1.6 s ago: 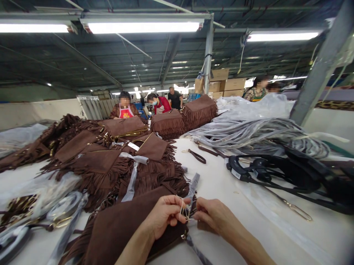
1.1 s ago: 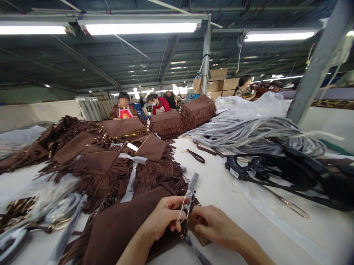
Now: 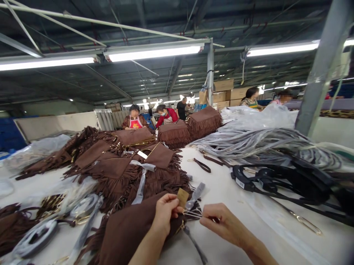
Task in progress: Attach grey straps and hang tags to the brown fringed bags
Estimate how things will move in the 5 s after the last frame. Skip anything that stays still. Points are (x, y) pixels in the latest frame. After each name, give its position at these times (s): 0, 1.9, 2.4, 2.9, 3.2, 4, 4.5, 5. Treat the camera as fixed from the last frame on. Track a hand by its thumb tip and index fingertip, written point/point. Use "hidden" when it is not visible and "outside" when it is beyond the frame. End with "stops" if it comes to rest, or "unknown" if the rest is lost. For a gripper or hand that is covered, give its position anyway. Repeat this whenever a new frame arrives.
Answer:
brown fringed bag: (133, 230) outside stops
brown fringed bag: (111, 169) (111, 169) (111, 172) (141, 236) (142, 240) hidden hidden (84, 241)
coiled grey wrapped strap: (36, 238) (36, 238) (36, 238) (36, 238) (36, 238) (36, 238) (36, 238) outside
left hand: (182, 201)/(178, 200) (123, 174)/(128, 164) (129, 146)/(129, 147) (90, 187)/(92, 186) (79, 198)/(81, 195) outside/(57, 259) outside outside

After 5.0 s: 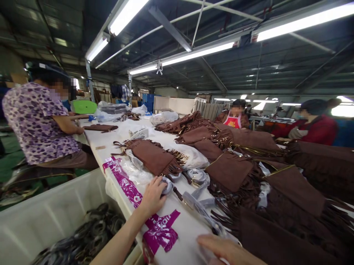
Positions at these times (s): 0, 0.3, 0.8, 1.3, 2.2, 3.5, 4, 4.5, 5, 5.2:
brown fringed bag: (288, 241) (288, 241) (288, 241) (288, 241) (288, 241) outside outside outside hidden hidden
coiled grey wrapped strap: (163, 187) (166, 204) (167, 210) (167, 210) (168, 208) (196, 215) (193, 215) (195, 216) hidden hidden
left hand: (163, 196)/(167, 185) (166, 219)/(169, 208) (146, 181)/(150, 173) (146, 182)/(150, 173) (202, 221)/(201, 223) (231, 215)/(233, 216) (227, 217)/(221, 206) (231, 220)/(236, 226) unknown
right hand: (211, 249)/(198, 229) (209, 204)/(203, 204) (178, 193)/(173, 196) (148, 191)/(152, 191) (241, 257)/outside (245, 234)/(246, 247) (250, 241)/(254, 253) (245, 236)/(245, 246) outside unknown

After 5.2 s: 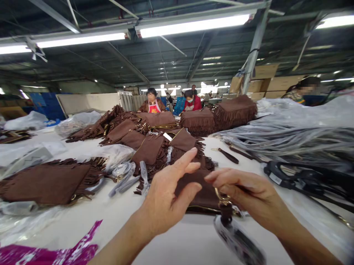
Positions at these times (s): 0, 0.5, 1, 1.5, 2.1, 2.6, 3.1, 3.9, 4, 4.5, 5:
brown fringed bag: (196, 190) (193, 186) (191, 186) (188, 188) (187, 187) (189, 189) (191, 190) (199, 188) (198, 187) (193, 188) (192, 188)
coiled grey wrapped strap: (238, 239) (243, 242) (219, 260) (207, 249) (198, 238) (194, 235) (194, 233) (195, 229) (193, 226) (183, 221) (183, 221)
left hand: (196, 187)/(199, 158) (183, 178)/(183, 182) (180, 170)/(178, 178) (178, 175)/(175, 182) (176, 178)/(174, 183) (174, 179)/(175, 183) (161, 202)/(164, 199) (169, 185)/(173, 188) (171, 184)/(172, 187) (174, 188)/(170, 189) (175, 188)/(171, 194)
right hand: (220, 186)/(216, 192) (217, 207)/(220, 214) (216, 213)/(216, 221) (186, 207)/(184, 213) (177, 199)/(174, 204) (173, 199)/(170, 200) (173, 197)/(170, 199) (175, 189)/(179, 191) (177, 188)/(180, 190) (174, 185)/(173, 188) (174, 184)/(177, 189)

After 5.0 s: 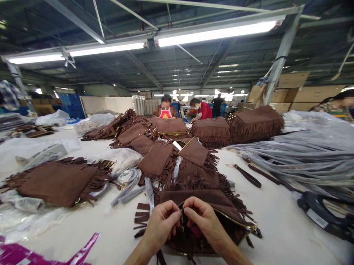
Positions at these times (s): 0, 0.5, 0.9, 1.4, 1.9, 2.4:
brown fringed bag: (205, 217) (204, 216) (204, 216) (203, 217) (201, 217) (197, 211)
coiled grey wrapped strap: (190, 255) (188, 256) (188, 257) outside hidden hidden
left hand: (183, 212)/(178, 218) (183, 214)/(179, 220) (181, 215)/(179, 221) (181, 213)/(181, 219) (185, 216)/(191, 219) (187, 220)/(197, 221)
right hand: (183, 208)/(185, 213) (182, 209)/(185, 214) (180, 211)/(184, 216) (187, 235)/(184, 231) unknown

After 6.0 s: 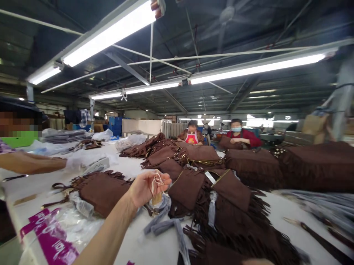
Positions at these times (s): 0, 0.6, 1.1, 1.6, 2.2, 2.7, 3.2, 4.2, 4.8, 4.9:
brown paper hang tag: (157, 197) outside outside outside (335, 262) outside outside hidden hidden hidden
left hand: (158, 176)/(160, 175) (202, 226)/(201, 226) outside outside outside/(263, 261) outside (226, 256)/(222, 253) outside outside outside

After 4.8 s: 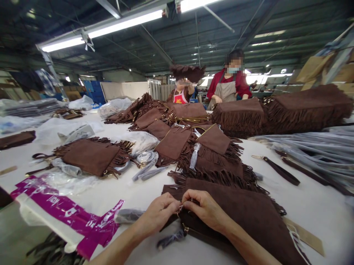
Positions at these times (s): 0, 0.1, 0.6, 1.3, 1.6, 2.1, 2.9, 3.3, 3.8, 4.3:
left hand: (179, 204)/(177, 219) (181, 205)/(178, 218) (183, 204)/(180, 215) (181, 213)/(175, 213) (178, 208)/(175, 215) (166, 210)/(173, 210) (168, 207)/(174, 208) (175, 200)/(178, 203) (166, 208)/(172, 213) (177, 209)/(184, 212)
right hand: (185, 204)/(184, 209) (185, 204)/(184, 209) (183, 203)/(183, 209) (183, 207)/(181, 211) (189, 207)/(187, 212) (190, 210)/(186, 215) (183, 207)/(176, 210) (179, 208)/(177, 213) (179, 205)/(179, 209) (179, 204)/(181, 208)

